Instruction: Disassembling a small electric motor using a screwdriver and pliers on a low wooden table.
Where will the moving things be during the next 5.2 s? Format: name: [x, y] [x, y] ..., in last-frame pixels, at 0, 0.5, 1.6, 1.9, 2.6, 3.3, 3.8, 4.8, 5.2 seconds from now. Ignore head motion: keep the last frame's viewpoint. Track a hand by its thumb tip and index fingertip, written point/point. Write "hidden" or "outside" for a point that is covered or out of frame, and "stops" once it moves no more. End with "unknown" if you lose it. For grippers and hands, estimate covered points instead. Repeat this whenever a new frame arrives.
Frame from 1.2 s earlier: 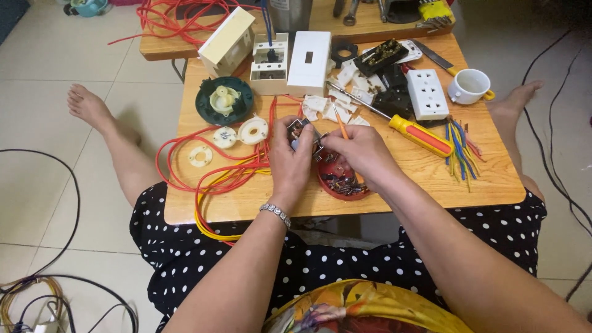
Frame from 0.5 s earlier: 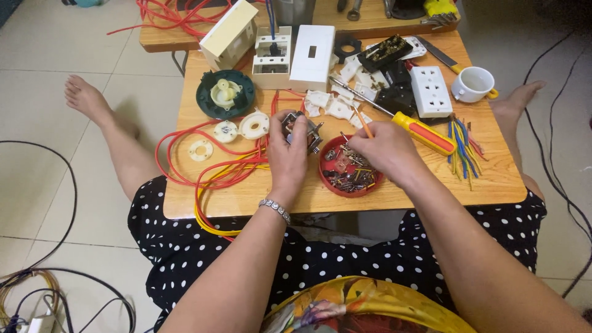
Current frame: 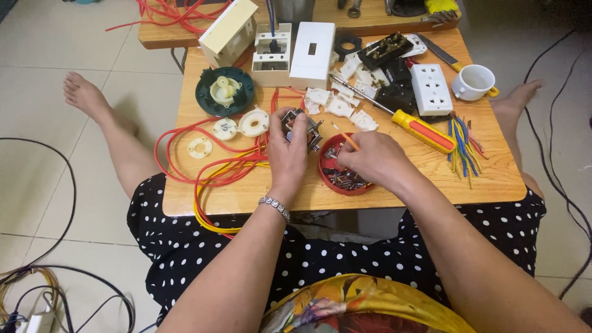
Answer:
small metal electric motor: [302, 130] [302, 130] [303, 131] [302, 131] [301, 130] [298, 123] [303, 110] [313, 108] [310, 117]
thin orange screwdriver: [352, 143] [356, 140] [338, 142] [341, 142] [357, 147] [354, 145] [349, 129] [341, 133] [334, 136]
left hand: [303, 114]/[295, 107] [303, 114]/[296, 109] [305, 114]/[297, 109] [304, 115]/[296, 109] [304, 114]/[296, 108] [299, 105]/[290, 103] [277, 83]/[302, 94] [294, 89]/[307, 105] [297, 93]/[295, 102]
right hand: [343, 160]/[344, 164] [348, 157]/[346, 158] [334, 163]/[333, 162] [338, 162]/[332, 161] [351, 167]/[350, 165] [357, 161]/[354, 144] [361, 140]/[351, 131] [349, 147]/[341, 138] [344, 150]/[337, 140]

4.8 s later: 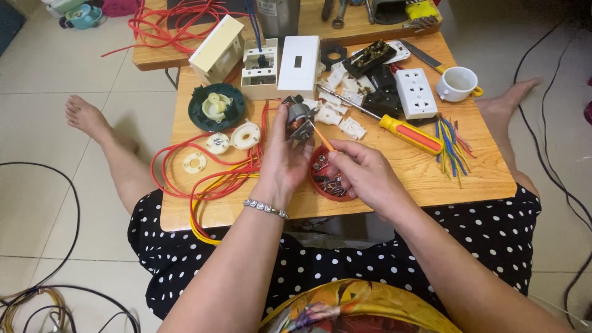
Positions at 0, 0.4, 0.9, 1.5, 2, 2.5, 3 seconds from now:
thin orange screwdriver: [326, 142] [319, 145] [315, 149] [320, 153] [319, 147] [319, 142] [317, 153]
left hand: [278, 103]/[294, 116] [281, 106]/[282, 115] [285, 103]/[276, 113] [289, 104]/[279, 110] [293, 103]/[281, 107] [295, 105]/[278, 111] [289, 106]/[277, 110]
right hand: [334, 156]/[327, 147] [329, 158]/[323, 149] [325, 160]/[318, 152] [327, 155]/[316, 148] [321, 162]/[319, 149] [331, 158]/[324, 135] [325, 160]/[314, 150]

